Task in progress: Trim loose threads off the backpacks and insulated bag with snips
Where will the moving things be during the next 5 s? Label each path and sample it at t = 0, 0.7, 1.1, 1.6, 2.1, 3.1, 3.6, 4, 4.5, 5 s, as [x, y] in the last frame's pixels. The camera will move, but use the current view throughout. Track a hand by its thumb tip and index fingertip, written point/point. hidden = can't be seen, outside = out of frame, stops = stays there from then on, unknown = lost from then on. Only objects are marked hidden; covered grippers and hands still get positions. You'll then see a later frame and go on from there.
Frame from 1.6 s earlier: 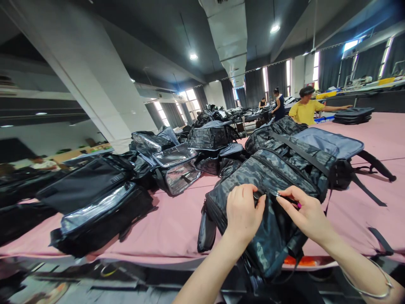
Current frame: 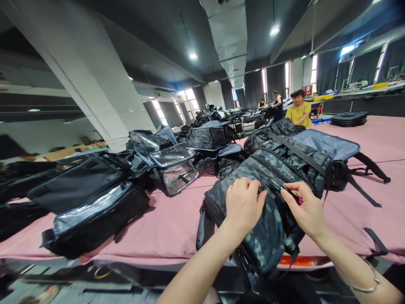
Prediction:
camouflage backpack: [265, 196] [264, 197] [263, 197] [260, 197] [251, 185] [242, 189] [247, 204] [245, 227] [244, 217] [229, 217]
black and pink thread snips: [291, 194] [284, 198] [288, 199] [303, 191] [293, 190] [275, 202] [289, 207] [237, 199] [215, 201] [210, 206]
left hand: [262, 191]/[259, 188] [256, 183]/[257, 188] [255, 183]/[255, 187] [254, 183]/[255, 189] [270, 239]/[267, 212] unknown
right hand: [283, 191]/[285, 188] [277, 197]/[276, 193] [278, 197]/[277, 194] [292, 188]/[292, 186] [285, 189]/[284, 186] [266, 203]/[268, 198] [278, 206]/[280, 207] [229, 205]/[235, 204] [206, 197]/[212, 201] [204, 209]/[207, 206]

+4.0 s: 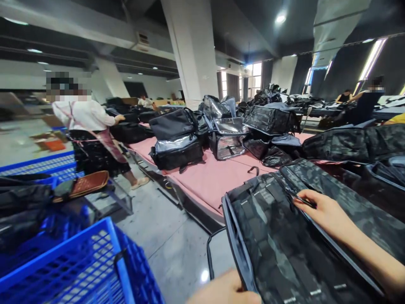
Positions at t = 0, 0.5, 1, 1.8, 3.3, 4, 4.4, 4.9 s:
camouflage backpack: [307, 236] [300, 222] [285, 213] [282, 214] [288, 218] stops
black and pink thread snips: [305, 201] [269, 187] [263, 190] [252, 194] [259, 198] [258, 192] [253, 193] [254, 195]
right hand: [294, 202]/[297, 204] [263, 180]/[264, 186] [258, 189]/[258, 188] [254, 197]/[253, 191] [250, 198]/[253, 204] [258, 194]/[256, 188] [257, 195]/[254, 190] [256, 196]/[253, 192]

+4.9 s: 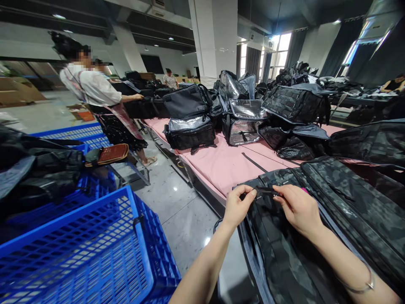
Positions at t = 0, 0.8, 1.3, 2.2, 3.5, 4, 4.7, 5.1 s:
camouflage backpack: [315, 230] [327, 232] [325, 235] [320, 231] [319, 233] [310, 229] [312, 228] [318, 231]
black and pink thread snips: [273, 193] [272, 196] [276, 200] [273, 194] [279, 193] [282, 203] [271, 198] [281, 197]
left hand: [255, 190]/[253, 197] [257, 193]/[255, 199] [259, 194]/[258, 199] [253, 190]/[252, 196] [256, 192]/[255, 199] [265, 207]/[265, 197] [252, 192]/[255, 196] [252, 195]/[255, 199]
right hand: [277, 196]/[273, 190] [279, 199]/[274, 194] [267, 200]/[267, 195] [277, 198]/[276, 193] [282, 196]/[279, 193] [270, 200]/[278, 211] [272, 200]/[269, 194] [279, 195]/[274, 193]

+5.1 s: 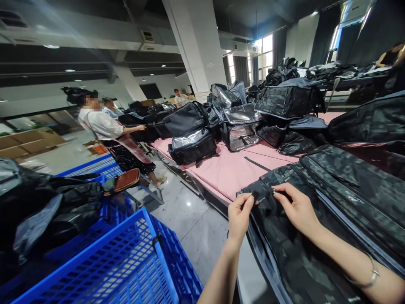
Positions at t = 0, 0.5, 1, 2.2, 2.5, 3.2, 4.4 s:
camouflage backpack: [320, 221] [326, 221] [346, 243] [329, 232] [331, 234] [328, 232] [322, 226]
black and pink thread snips: [280, 193] [295, 193] [303, 192] outside outside outside outside
left hand: [252, 196]/[257, 200] [254, 184]/[255, 183] [285, 218]/[287, 209] [345, 302]/outside outside outside outside
right hand: [277, 192]/[273, 191] [286, 181]/[286, 180] [294, 172]/[296, 176] outside outside outside outside

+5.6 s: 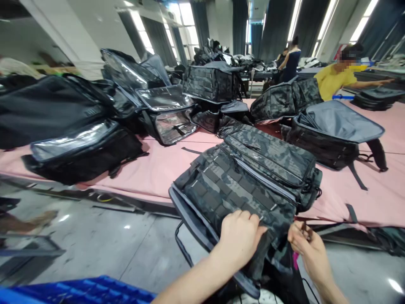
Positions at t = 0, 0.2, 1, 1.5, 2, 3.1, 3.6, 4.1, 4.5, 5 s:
camouflage backpack: [248, 190] [249, 193] [249, 195] [248, 193] [242, 188] [241, 174] [259, 154] [244, 160] [252, 160] [252, 160]
black and pink thread snips: [302, 236] [309, 218] [271, 177] [293, 180] [318, 191] [330, 185] [319, 236] [276, 249] [289, 235] [286, 231]
left hand: [261, 225]/[253, 229] [251, 195]/[254, 181] [249, 194]/[255, 183] [234, 164]/[227, 162] [293, 228]/[296, 225] unknown
right hand: [291, 229]/[290, 239] [293, 211]/[289, 215] [266, 177]/[266, 176] [281, 173]/[278, 176] [307, 185]/[302, 184] [326, 180]/[319, 179] [312, 232]/[311, 216] [270, 247]/[269, 228] [284, 233]/[279, 222] [281, 233]/[281, 222]

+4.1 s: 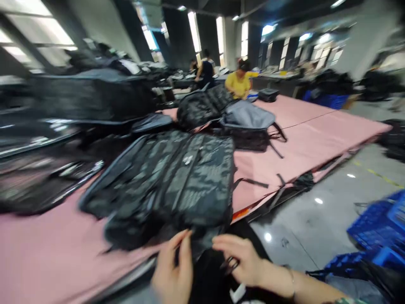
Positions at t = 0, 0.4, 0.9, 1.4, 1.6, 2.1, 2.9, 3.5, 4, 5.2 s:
camouflage backpack: [168, 186] [181, 180] [181, 180] [180, 179] [178, 180] [177, 180] [180, 181] [178, 181] [172, 186] [189, 194]
black and pink thread snips: [230, 263] [240, 236] [235, 235] [214, 236] [210, 237] [209, 234] [222, 229] [219, 229] [235, 227] [211, 292]
right hand: [226, 264]/[216, 247] [236, 236]/[228, 229] [233, 240]/[229, 229] [211, 238]/[208, 231] [207, 237]/[204, 229] [209, 236]/[205, 229] [227, 232]/[222, 229] [223, 232]/[218, 229] [232, 228]/[228, 221] [206, 283]/[192, 277]

